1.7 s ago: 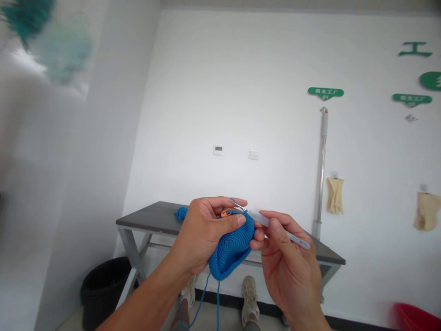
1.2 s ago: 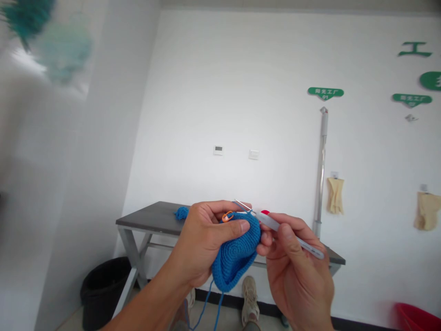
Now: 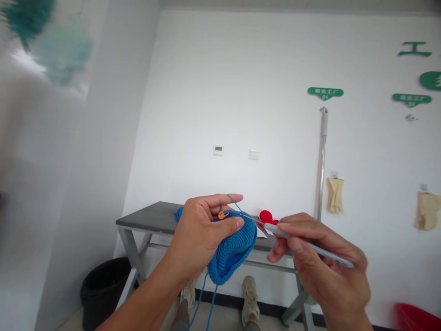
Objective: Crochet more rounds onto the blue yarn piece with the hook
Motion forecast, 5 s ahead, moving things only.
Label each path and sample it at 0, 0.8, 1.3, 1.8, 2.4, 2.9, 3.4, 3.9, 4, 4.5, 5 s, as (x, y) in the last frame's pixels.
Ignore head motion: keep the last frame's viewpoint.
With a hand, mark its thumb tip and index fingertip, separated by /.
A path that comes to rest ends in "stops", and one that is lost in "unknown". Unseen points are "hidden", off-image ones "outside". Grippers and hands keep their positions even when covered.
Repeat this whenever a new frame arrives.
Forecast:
blue crocheted piece with orange stitch marker: (233, 247) (235, 223) (241, 247) (239, 246) (234, 247) (228, 235) (227, 230) (234, 227) (233, 225) (232, 241) (224, 247)
gray crochet hook: (296, 239) (296, 251) (286, 244) (280, 253) (280, 256) (277, 255) (287, 265) (269, 227) (272, 229) (266, 258) (282, 245)
left hand: (256, 220)/(243, 198) (241, 214)/(242, 193) (255, 217)/(251, 200) (257, 213)/(238, 189) (264, 214)/(239, 186) (242, 208)/(230, 183) (238, 212)/(237, 193) (243, 211)/(237, 186) (243, 211)/(237, 187) (259, 217)/(244, 191) (252, 217)/(241, 195)
right hand: (287, 239)/(283, 229) (277, 245)/(272, 233) (271, 236)/(268, 226) (263, 243)/(260, 232) (266, 248)/(261, 237) (273, 251)/(257, 243) (275, 260)/(262, 245) (268, 216)/(261, 215) (267, 217)/(260, 213) (251, 252)/(257, 232) (270, 244)/(266, 231)

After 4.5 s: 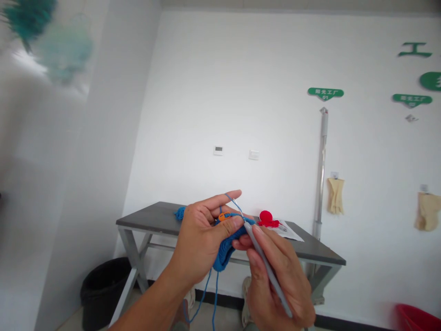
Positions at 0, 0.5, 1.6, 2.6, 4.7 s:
blue crocheted piece with orange stitch marker: (229, 241) (222, 247) (213, 253) (225, 233) hidden
gray crochet hook: (263, 257) (278, 245) (300, 260) (255, 215) (232, 212)
left hand: (257, 217)/(242, 191) (249, 217)/(239, 195) (241, 234)/(244, 218) (242, 211)/(237, 203) unknown
right hand: (249, 251)/(254, 232) (267, 244)/(263, 231) (285, 259)/(274, 249) (260, 211)/(251, 208) (232, 209)/(231, 210)

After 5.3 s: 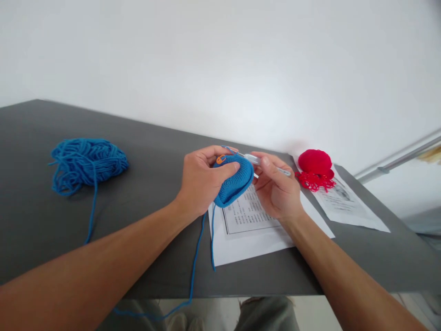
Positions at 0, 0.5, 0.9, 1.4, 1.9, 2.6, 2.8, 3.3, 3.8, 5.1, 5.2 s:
blue crocheted piece with orange stitch marker: (234, 179) (236, 182) (236, 179) (235, 179) (233, 182) (230, 178) (230, 178) (229, 172) (249, 232) hidden hidden
gray crochet hook: (260, 162) (263, 163) (265, 167) (268, 165) (272, 168) (272, 170) (270, 170) (265, 170) (373, 261) hidden hidden
left hand: (245, 166)/(239, 156) (251, 168)/(238, 150) (252, 161)/(237, 147) (254, 162)/(238, 147) (248, 165)/(237, 148) (241, 163)/(232, 145) (241, 162)/(232, 145) (235, 157)/(228, 136) (268, 200)/(251, 158) unknown
right hand: (262, 156)/(254, 155) (261, 161)/(259, 156) (253, 165)/(254, 155) (260, 167)/(263, 155) (264, 168)/(263, 159) (259, 168)/(261, 159) (257, 168)/(259, 160) (252, 168)/(250, 161) (346, 251)/(330, 225) unknown

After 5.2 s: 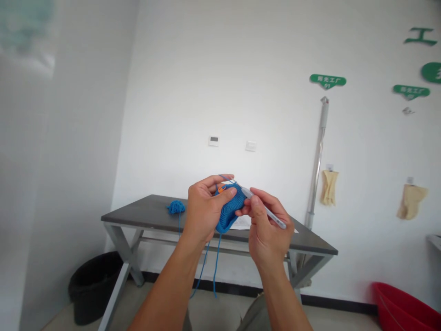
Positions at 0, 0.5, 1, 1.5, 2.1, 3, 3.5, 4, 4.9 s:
blue crocheted piece with orange stitch marker: (230, 208) (259, 227) (249, 247) (244, 256) (245, 259) (241, 244) (242, 236) (252, 273) (243, 285)
gray crochet hook: (258, 203) (291, 222) (294, 239) (306, 250) (309, 256) (315, 266) (304, 267) (313, 263) (335, 326)
left hand: (243, 190)/(234, 180) (282, 205)/(255, 183) (275, 218)/(248, 184) (281, 223)/(243, 182) (267, 221)/(242, 185) (257, 211)/(235, 179) (251, 210)/(236, 182) (280, 230)/(258, 190) (279, 242)/(247, 190)
right hand: (252, 196)/(252, 191) (281, 211)/(281, 207) (282, 226)/(283, 217) (288, 233)/(287, 223) (290, 244)/(288, 236) (290, 248)/(291, 247) (277, 248)/(279, 245) (305, 248)/(296, 244) (281, 284)/(311, 291)

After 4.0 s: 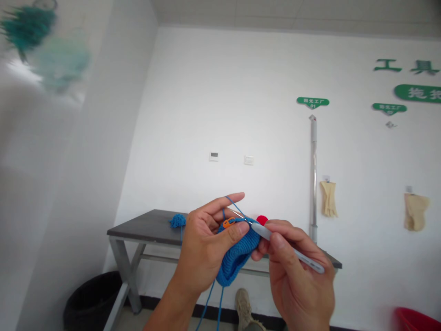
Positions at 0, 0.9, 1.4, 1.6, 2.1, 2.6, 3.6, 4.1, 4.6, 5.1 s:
blue crocheted piece with orange stitch marker: (238, 252) (230, 257) (227, 253) (225, 251) (221, 250) (233, 240) (227, 255) (229, 264) (223, 263) (224, 268)
gray crochet hook: (278, 241) (283, 273) (281, 275) (279, 276) (296, 277) (274, 241) (270, 262) (289, 263) (300, 274) (314, 270)
left hand: (255, 219)/(244, 195) (250, 223)/(236, 195) (246, 221)/(232, 193) (241, 219)/(232, 194) (235, 221)/(231, 199) (241, 222)/(238, 201) (253, 224)/(240, 201) (251, 230)/(242, 208) (247, 232)/(244, 222) (247, 238)/(246, 232)
right hand: (273, 232)/(268, 230) (258, 259)/(264, 247) (266, 266)/(257, 254) (271, 271)/(256, 258) (275, 265)/(267, 255) (267, 228)/(257, 225) (259, 255)/(260, 239) (277, 261)/(274, 250) (283, 275)/(273, 256) (295, 268)/(288, 256)

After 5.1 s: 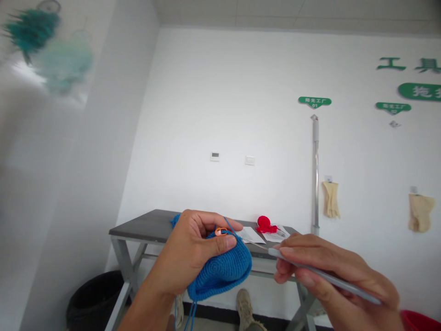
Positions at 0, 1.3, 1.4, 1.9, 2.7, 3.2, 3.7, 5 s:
blue crocheted piece with orange stitch marker: (221, 267) (233, 272) (234, 272) (236, 268) (238, 255) (238, 254) (239, 265) (233, 275)
gray crochet hook: (310, 269) (291, 257) (293, 258) (300, 264) (302, 275) (287, 281) (292, 265) (281, 280)
left hand: (244, 238)/(243, 232) (255, 236)/(242, 214) (256, 237)/(243, 213) (248, 235)/(240, 212) (241, 227)/(233, 196) (239, 226)/(233, 200) (257, 236)/(243, 203) (253, 235)/(237, 202)
right hand: (291, 267)/(284, 255) (283, 252)/(275, 241) (284, 255)/(276, 244) (286, 260)/(278, 249) (282, 262)/(275, 251) (264, 258)/(258, 250) (282, 257)/(275, 246) (267, 279)/(266, 266)

